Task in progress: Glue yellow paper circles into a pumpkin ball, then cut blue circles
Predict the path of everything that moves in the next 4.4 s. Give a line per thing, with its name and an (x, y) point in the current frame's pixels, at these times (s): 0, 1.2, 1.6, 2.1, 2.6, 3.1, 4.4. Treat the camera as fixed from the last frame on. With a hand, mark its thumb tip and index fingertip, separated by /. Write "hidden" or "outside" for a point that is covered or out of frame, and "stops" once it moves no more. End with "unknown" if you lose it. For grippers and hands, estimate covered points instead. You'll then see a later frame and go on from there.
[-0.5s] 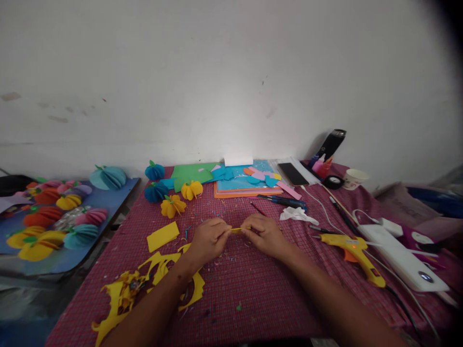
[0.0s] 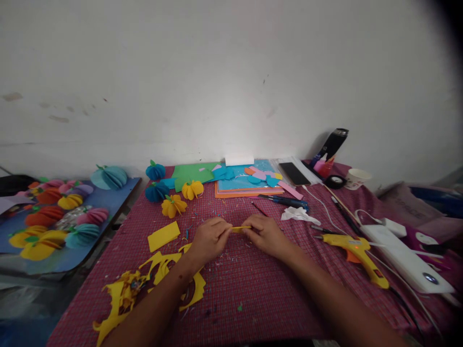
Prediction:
left hand: (229, 229)/(233, 231) (231, 230)/(234, 232) (230, 229)/(234, 231) (230, 230)/(234, 232) (233, 233)/(236, 236) (234, 234)/(236, 237) (235, 236)/(236, 241)
right hand: (245, 229)/(243, 233) (246, 230)/(241, 230) (246, 229)/(243, 232) (245, 231)/(241, 234) (244, 234)/(239, 235) (242, 234)/(237, 237) (236, 180)/(233, 178)

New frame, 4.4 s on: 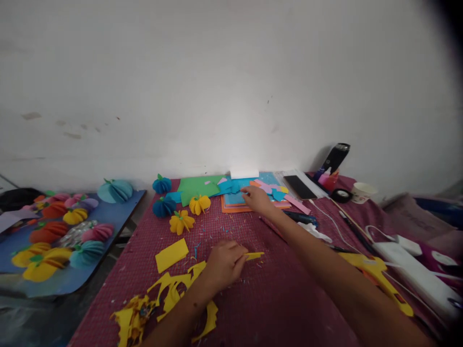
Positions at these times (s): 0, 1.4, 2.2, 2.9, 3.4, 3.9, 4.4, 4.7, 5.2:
blue rectangular paper strips: (232, 186) (243, 213) (238, 225) (240, 227) (240, 224) (240, 229) stops
left hand: (247, 256)/(247, 261) (246, 259)/(250, 263) (232, 231)/(231, 237) (229, 231)/(227, 236) (229, 230)/(227, 238) (234, 236)/(233, 236) (235, 232)/(233, 235) stops
right hand: (244, 195)/(241, 192) (261, 218)/(265, 227) (258, 228)/(260, 240) (261, 227)/(265, 237) (262, 227)/(262, 235) (256, 232)/(256, 239) (254, 236)/(255, 242) (256, 234)/(256, 223) (255, 236)/(255, 241)

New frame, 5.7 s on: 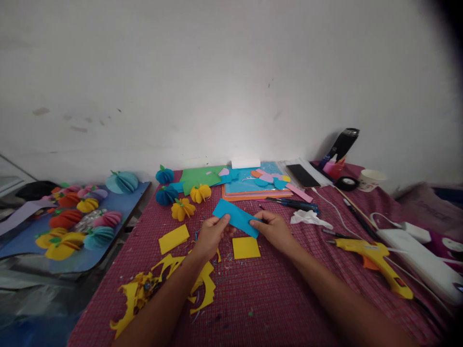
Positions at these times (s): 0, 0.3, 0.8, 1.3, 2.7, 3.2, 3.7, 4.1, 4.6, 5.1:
blue rectangular paper strips: (237, 218) (237, 217) (239, 219) (239, 216) (239, 217) (250, 201) (213, 171) (206, 179) stops
left hand: (230, 215)/(232, 223) (229, 216)/(233, 224) (223, 212)/(226, 215) (220, 210)/(222, 212) (216, 210)/(218, 214) (218, 210)/(219, 217) (222, 213)/(225, 219) (224, 214)/(227, 221) stops
right hand: (251, 222)/(253, 226) (251, 222)/(253, 224) (251, 223)/(251, 225) (253, 219)/(253, 225) (257, 213)/(261, 224) (265, 204)/(269, 211) (222, 171)/(226, 173) (225, 180)/(227, 173) (230, 179)/(228, 174) (227, 175)/(229, 179)

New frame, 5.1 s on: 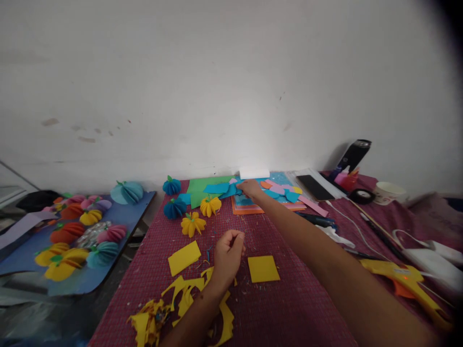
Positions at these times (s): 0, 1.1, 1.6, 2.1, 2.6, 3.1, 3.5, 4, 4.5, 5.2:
left hand: (242, 234)/(245, 239) (244, 235)/(246, 241) (245, 235)/(246, 242) (245, 235)/(246, 242) (245, 236)/(247, 242) (245, 237)/(246, 243) (240, 235)/(241, 239) (249, 190)/(246, 184) (254, 188)/(251, 183) (252, 187)/(250, 183)

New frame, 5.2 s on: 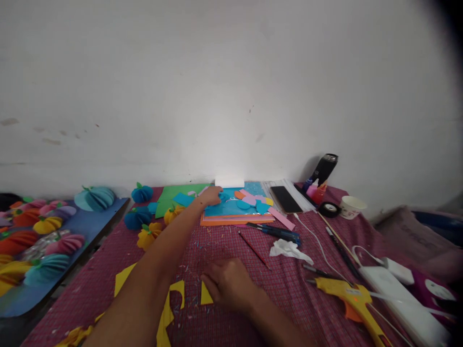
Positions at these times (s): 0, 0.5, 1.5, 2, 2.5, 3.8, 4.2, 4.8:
right hand: (204, 279)/(211, 283) (204, 278)/(210, 283) (204, 278)/(209, 282) (204, 278)/(209, 282) (204, 278)/(209, 282) (205, 278)/(210, 282) (205, 278)/(212, 281) (229, 240)/(231, 229)

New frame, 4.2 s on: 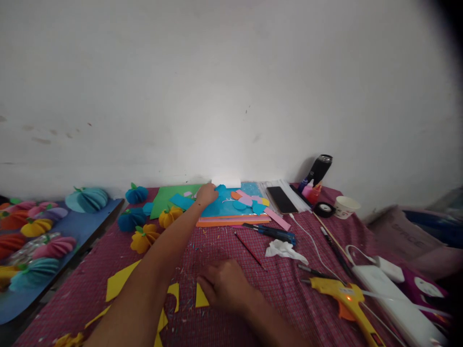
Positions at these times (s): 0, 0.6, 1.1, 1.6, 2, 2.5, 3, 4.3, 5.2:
blue paper circles: (221, 191) (220, 196) (214, 242) (210, 257) (214, 255) (210, 258) (211, 258) (207, 250) (206, 253)
left hand: (215, 193)/(215, 194) (217, 201)/(219, 202) (203, 253)/(206, 236) (203, 271)/(210, 235) (206, 266)/(213, 237) (203, 261)/(211, 255) (203, 263)/(212, 254) (204, 255)/(202, 257) (210, 264)/(209, 262)
right hand: (200, 280)/(207, 284) (225, 241)/(226, 230) (217, 251)/(214, 253) (218, 263)/(215, 259) (220, 259)/(219, 263) (220, 259)/(215, 258) (219, 261)/(214, 263) (209, 257)/(212, 259) (213, 251)/(217, 262)

